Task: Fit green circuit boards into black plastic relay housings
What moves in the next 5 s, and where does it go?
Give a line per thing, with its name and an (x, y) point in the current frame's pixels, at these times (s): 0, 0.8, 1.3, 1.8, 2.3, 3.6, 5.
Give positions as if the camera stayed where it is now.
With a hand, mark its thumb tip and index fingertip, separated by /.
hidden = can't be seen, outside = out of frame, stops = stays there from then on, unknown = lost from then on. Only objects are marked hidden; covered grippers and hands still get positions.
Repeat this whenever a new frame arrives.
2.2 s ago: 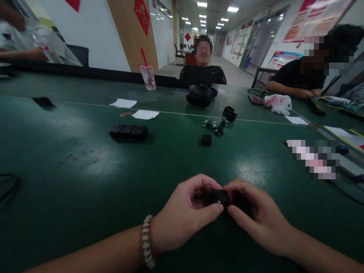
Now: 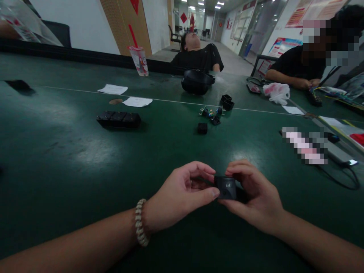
assembled black plastic housing: (226, 187) (223, 182) (219, 179) (216, 184) (220, 179) (227, 181) (225, 188)
left hand: (222, 196)/(216, 177) (219, 189)/(215, 174) (220, 194)/(219, 167) (225, 202)/(208, 180) (217, 183)/(212, 177) (212, 175)/(213, 174) (217, 184)/(214, 171)
right hand: (222, 198)/(226, 174) (224, 194)/(225, 171) (230, 187)/(230, 180) (228, 195)/(223, 182) (230, 182)/(223, 172) (227, 191)/(227, 173) (225, 196)/(225, 177)

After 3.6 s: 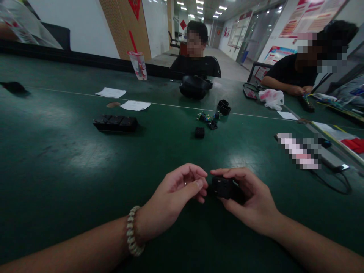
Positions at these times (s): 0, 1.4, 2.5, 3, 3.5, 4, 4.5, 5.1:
assembled black plastic housing: (222, 187) (220, 193) (221, 188) (225, 184) (225, 180) (225, 181) (218, 183) (223, 191)
left hand: (208, 181)/(208, 180) (212, 189)/(210, 176) (207, 187)/(209, 177) (202, 223)/(203, 228) (200, 252)/(209, 264) (202, 253)/(208, 262) stops
right hand: (223, 197)/(223, 179) (220, 201)/(220, 183) (225, 195)/(217, 178) (224, 197)/(226, 180) (226, 189)/(221, 165) (228, 189)/(220, 178) (222, 193)/(224, 170) (224, 188)/(219, 179)

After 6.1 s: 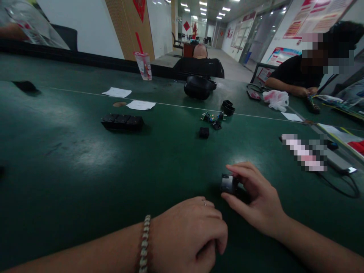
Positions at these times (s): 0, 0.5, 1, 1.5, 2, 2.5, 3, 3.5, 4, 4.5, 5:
assembled black plastic housing: (229, 184) (213, 167) (164, 130) (149, 121) stops
small black plastic housing: (204, 133) (204, 133) (204, 133) (204, 133) (204, 133) (204, 133) (205, 131) (214, 160) (217, 176) (221, 147) (229, 117)
left hand: (210, 248)/(220, 257) (208, 251)/(217, 260) (208, 251)/(216, 258) (211, 251)/(215, 259) (212, 248)/(217, 256) (210, 247)/(216, 254) (210, 248)/(217, 257) (202, 180)/(204, 170) (214, 183)/(217, 168) (209, 180)/(211, 171) (210, 183)/(215, 182)
right hand: (225, 192)/(225, 169) (210, 176)/(217, 159) (160, 135)/(159, 128) (150, 127)/(143, 116) (210, 109)/(212, 103) unknown

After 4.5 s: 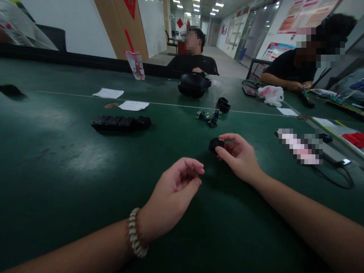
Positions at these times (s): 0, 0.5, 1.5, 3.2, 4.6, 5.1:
small black plastic housing: (216, 146) (224, 114) hidden (223, 114) stops
green circuit board: (208, 117) (208, 117) (208, 117) (242, 115) stops
left hand: (202, 180)/(204, 171) (204, 183)/(208, 182) (204, 191)/(210, 192) (203, 191)/(208, 193) stops
right hand: (214, 150)/(218, 140) (226, 119)/(225, 111) (209, 120)/(205, 110) (244, 107)/(247, 104) (204, 130)/(204, 125) (212, 126)/(206, 118)

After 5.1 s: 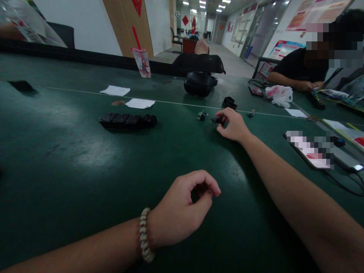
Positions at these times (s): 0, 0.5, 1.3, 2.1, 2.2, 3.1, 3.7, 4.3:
small black plastic housing: (233, 114) (233, 114) (233, 114) (233, 114) (233, 114) (240, 116) (243, 117) (247, 117)
hollow black plastic housing: (232, 106) (232, 106) (232, 106) (232, 106) (232, 106) (232, 106) (232, 106) (223, 117)
green circuit board: (202, 115) (202, 115) (200, 116) (191, 121) stops
green circuit board: (225, 115) (225, 115) (225, 115) (225, 115) (225, 115) (225, 115) (238, 116) hidden
flat black plastic cover: (224, 122) (247, 117) (253, 121) stops
flat black plastic cover: (216, 120) (216, 120) (208, 122) (199, 125) stops
right hand: (219, 126)/(214, 118) (243, 116)/(241, 108) (208, 126)/(200, 114) (209, 122)/(204, 112) (223, 118)/(219, 107) (239, 119)/(239, 113) (239, 116)/(240, 111) (222, 120)/(219, 110)

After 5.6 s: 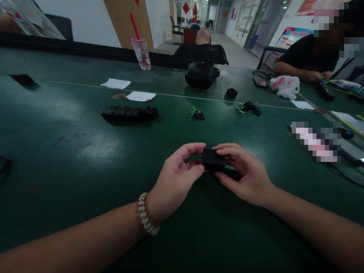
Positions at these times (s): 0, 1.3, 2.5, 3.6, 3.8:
left hand: (209, 165)/(207, 147) (210, 156)/(211, 154) (212, 162)/(210, 153) stops
right hand: (218, 174)/(215, 156) (226, 160)/(224, 157) (221, 169)/(225, 152) (223, 176)/(223, 156) (220, 178)/(225, 151)

